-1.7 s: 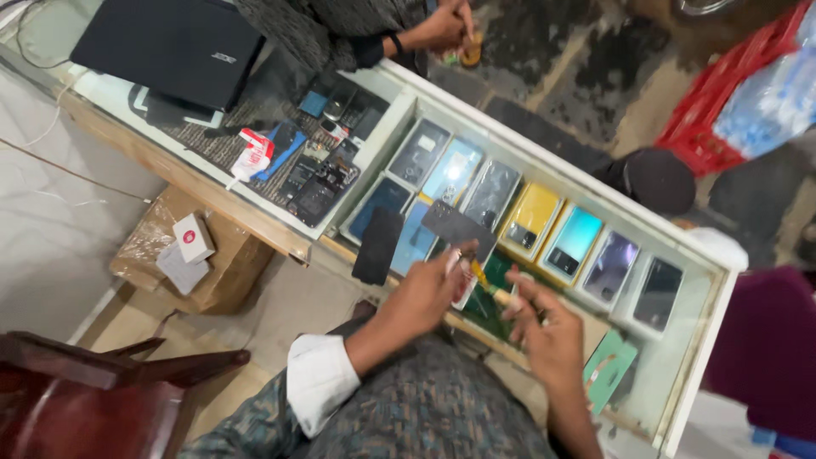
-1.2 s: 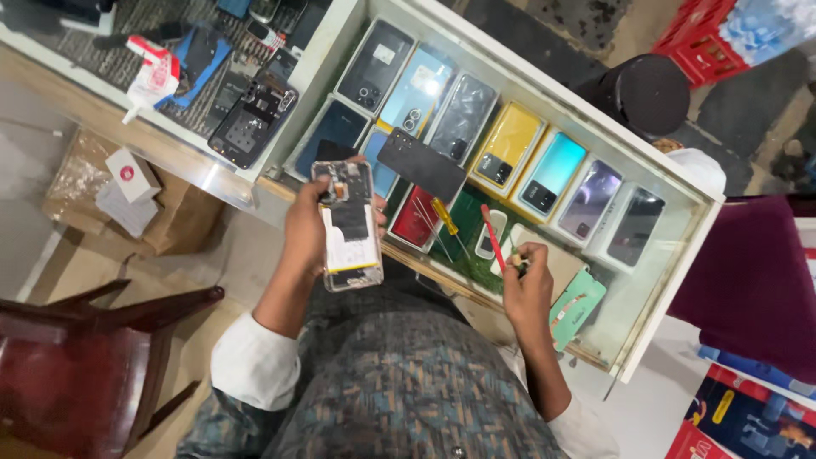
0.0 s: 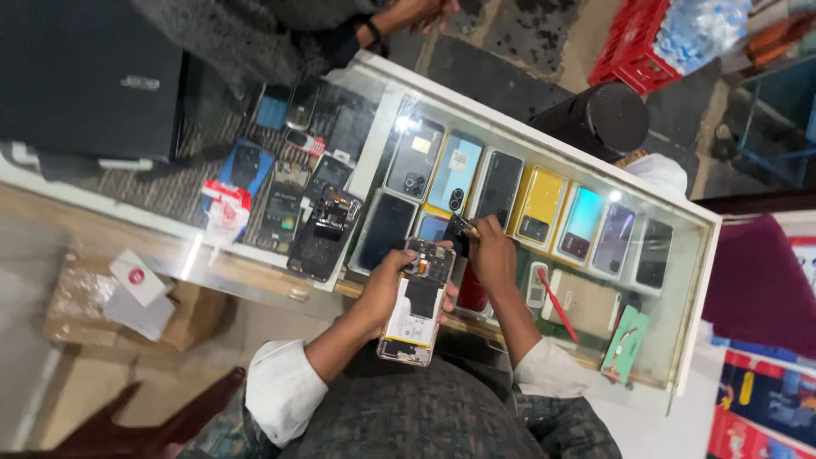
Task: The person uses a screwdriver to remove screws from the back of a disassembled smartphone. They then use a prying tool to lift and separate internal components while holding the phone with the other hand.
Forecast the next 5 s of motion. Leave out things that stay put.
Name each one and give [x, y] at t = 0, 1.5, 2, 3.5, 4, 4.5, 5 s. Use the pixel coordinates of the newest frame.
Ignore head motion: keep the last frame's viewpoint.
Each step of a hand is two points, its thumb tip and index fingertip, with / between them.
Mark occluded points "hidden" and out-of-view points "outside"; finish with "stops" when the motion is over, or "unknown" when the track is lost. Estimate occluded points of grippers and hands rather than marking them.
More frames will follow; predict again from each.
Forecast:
opened smartphone with exposed battery: [417, 302] [455, 283] [472, 282] [444, 281] [455, 278] [450, 261] [389, 230]
green-handled screwdriver: [469, 229] [518, 249] [546, 275] [505, 260] [525, 261] [523, 255] [486, 309]
left hand: [410, 252]/[452, 245] [447, 218]/[493, 234] [483, 240]/[505, 239] [466, 261]/[464, 264] [474, 253]/[475, 256] [467, 226]/[470, 231] [386, 196]/[389, 200]
right hand: [458, 216]/[464, 209] [498, 229]/[504, 222] [518, 254]/[523, 251] [470, 270]/[480, 259] [547, 253]/[516, 239] [532, 256]/[525, 246] [462, 297]/[467, 287]

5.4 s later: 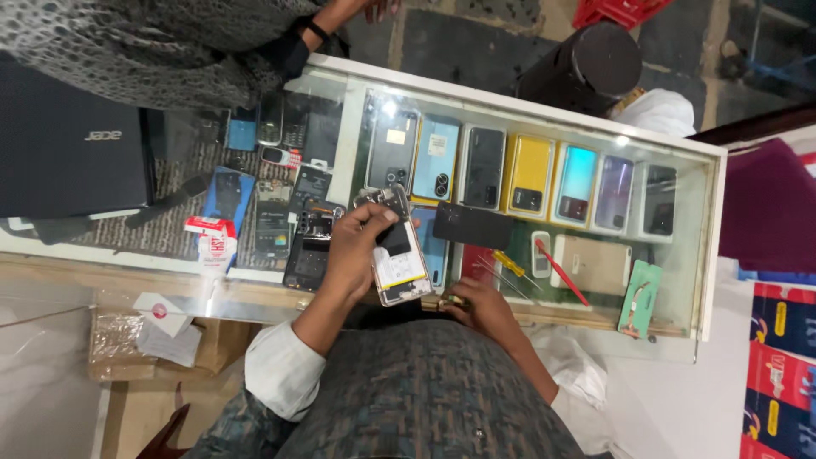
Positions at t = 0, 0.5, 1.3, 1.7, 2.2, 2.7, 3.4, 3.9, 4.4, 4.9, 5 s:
opened smartphone with exposed battery: [394, 246] [405, 266] [389, 281] [398, 284] [395, 284] [388, 275] [469, 293] [540, 304] [620, 320] [620, 326] [614, 329]
green-handled screwdriver: [455, 301] [463, 296] [487, 301] [471, 299] [473, 326] [438, 309] [498, 301] [664, 333] [689, 311] [664, 307] [654, 298]
left hand: [392, 215]/[393, 217] [404, 232]/[406, 234] [383, 250]/[382, 257] [391, 253]/[393, 261] [390, 253]/[391, 261] [387, 240]/[388, 244] [462, 245]/[495, 245] [521, 261]/[533, 269] [597, 287]/[603, 298] [597, 296]/[602, 298] [595, 292]/[596, 296]
right hand: [433, 307]/[437, 291] [446, 292]/[446, 272] [470, 293]/[470, 287] [451, 289]/[454, 283] [455, 315]/[449, 308] [425, 308]/[423, 293] [487, 292]/[486, 276] [699, 327]/[650, 317] [690, 315]/[655, 298] [649, 305]/[634, 298] [639, 294]/[619, 291]

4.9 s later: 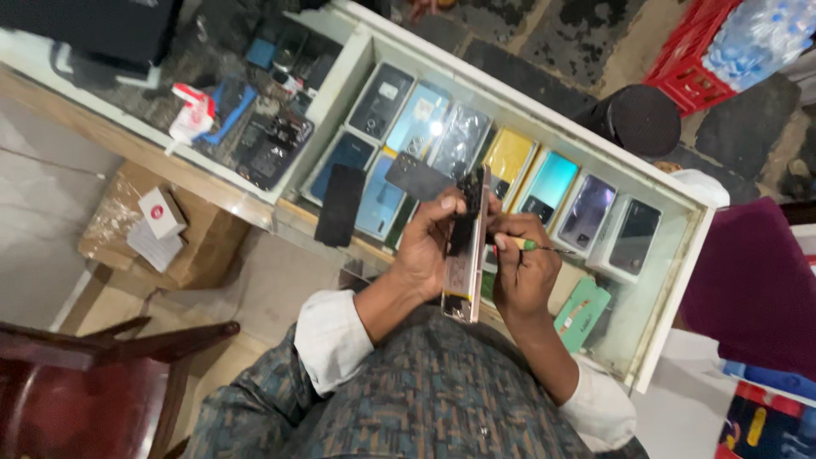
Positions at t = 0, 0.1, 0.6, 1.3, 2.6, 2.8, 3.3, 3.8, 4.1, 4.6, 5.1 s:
opened smartphone with exposed battery: [467, 245] [461, 248] [447, 252] [427, 263] [443, 260] [441, 246] [423, 236] [406, 249] [419, 253] [460, 282] [426, 255]
green-handled screwdriver: [520, 244] [519, 238] [493, 226] [510, 294] [507, 265] [508, 259] [491, 260] [528, 280] [537, 285] [561, 317] [533, 289]
left hand: [450, 203]/[458, 211] [449, 199]/[454, 210] [426, 208]/[431, 212] [435, 236]/[439, 235] [453, 228]/[455, 229] [456, 224]/[457, 223] [425, 203]/[442, 218] [406, 234]/[425, 200] [403, 232]/[438, 195] [447, 210]/[510, 251] [399, 200]/[462, 210]
right hand: [501, 231]/[499, 233] [501, 225]/[491, 228] [505, 217]/[476, 217] [506, 294]/[515, 283] [506, 264]/[513, 254] [504, 264]/[517, 252] [485, 262]/[493, 253] [532, 286]/[535, 275] [540, 290]/[542, 281] [561, 319]/[560, 311] [535, 290]/[536, 284]

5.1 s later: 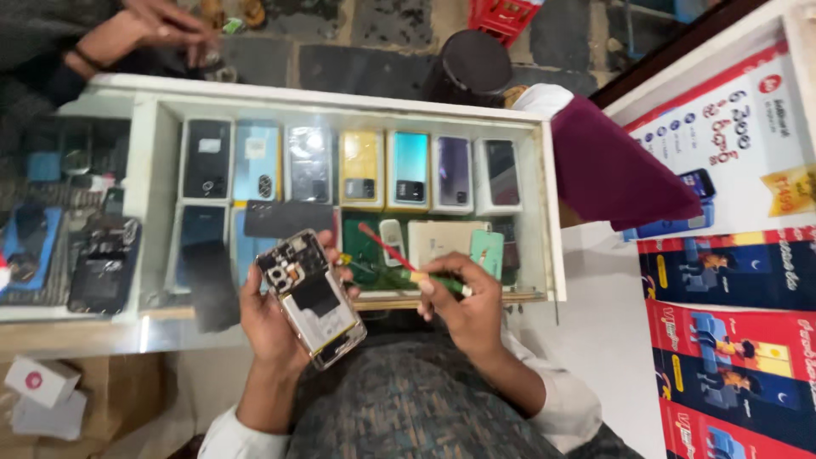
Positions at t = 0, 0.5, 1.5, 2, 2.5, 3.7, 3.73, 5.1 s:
opened smartphone with exposed battery: [311, 300] [196, 274] [186, 217] [179, 219] [168, 217] [169, 286] [168, 286] [175, 273]
green-handled screwdriver: [423, 279] [325, 263] [259, 226] [252, 219] [249, 214] [228, 260] [226, 260] [251, 248]
left hand: [252, 264]/[327, 237] [127, 219]/[238, 207] [141, 156]/[239, 170] [141, 165]/[228, 175] [138, 169]/[225, 175] [155, 245]/[210, 243] [152, 245]/[208, 243] [163, 230]/[213, 230]
right hand: [425, 280]/[425, 272] [321, 264]/[330, 254] [264, 227]/[268, 215] [256, 222]/[258, 210] [251, 218]/[253, 205] [225, 261]/[233, 256] [224, 258]/[234, 255] [248, 244]/[258, 246]

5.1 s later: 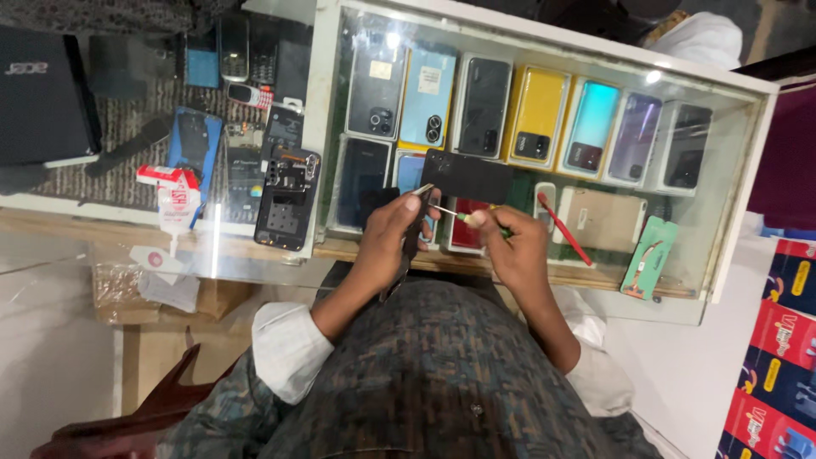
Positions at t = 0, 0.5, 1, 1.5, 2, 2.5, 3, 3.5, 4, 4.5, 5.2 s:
opened smartphone with exposed battery: [409, 240] [369, 221] [401, 241] [385, 221] [391, 214] [418, 236] [525, 260] [562, 285] [529, 284] [483, 272] [496, 286]
green-handled screwdriver: [474, 221] [478, 178] [451, 170] [471, 170] [488, 176] [490, 190] [614, 317] [618, 334] [604, 327] [566, 291] [606, 237]
left hand: [412, 198]/[438, 195] [326, 170]/[383, 159] [355, 195]/[427, 194] [335, 185]/[415, 177] [341, 178]/[419, 169] [361, 218]/[441, 187] [468, 243]/[550, 210] [512, 272]/[588, 231] [472, 265]/[552, 233] [434, 259]/[505, 221] [395, 279]/[496, 240]
right hand: [474, 218]/[479, 218] [457, 172]/[463, 157] [438, 166]/[438, 149] [455, 158]/[462, 154] [465, 162]/[469, 155] [470, 176]/[477, 165] [588, 310]/[601, 303] [600, 329]/[600, 319] [574, 323]/[581, 311] [522, 307]/[537, 285] [549, 247]/[573, 200]

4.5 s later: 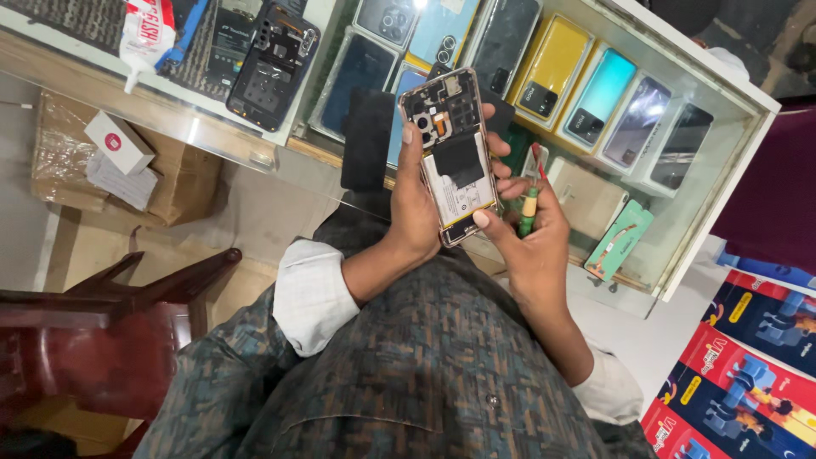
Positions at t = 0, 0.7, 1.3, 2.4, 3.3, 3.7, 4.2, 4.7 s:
opened smartphone with exposed battery: [450, 157] [460, 181] [456, 158] [463, 79] [459, 84] [462, 91] [458, 104] [463, 132]
green-handled screwdriver: [529, 207] [584, 144] [558, 112] [503, 143] [506, 133] [513, 143] [502, 152] [505, 181]
left hand: [402, 124]/[487, 109] [353, 104]/[472, 125] [491, 127]/[529, 86] [473, 86]/[494, 57] [466, 90]/[487, 59] [469, 98]/[489, 64] [464, 111]/[487, 83] [467, 143]/[481, 137]
right hand: [481, 215]/[502, 197] [525, 145]/[561, 101] [554, 104]/[531, 94] [498, 155]/[523, 130] [510, 133]/[520, 134] [515, 138]/[526, 139] [507, 152]/[516, 154] [510, 179]/[518, 186]

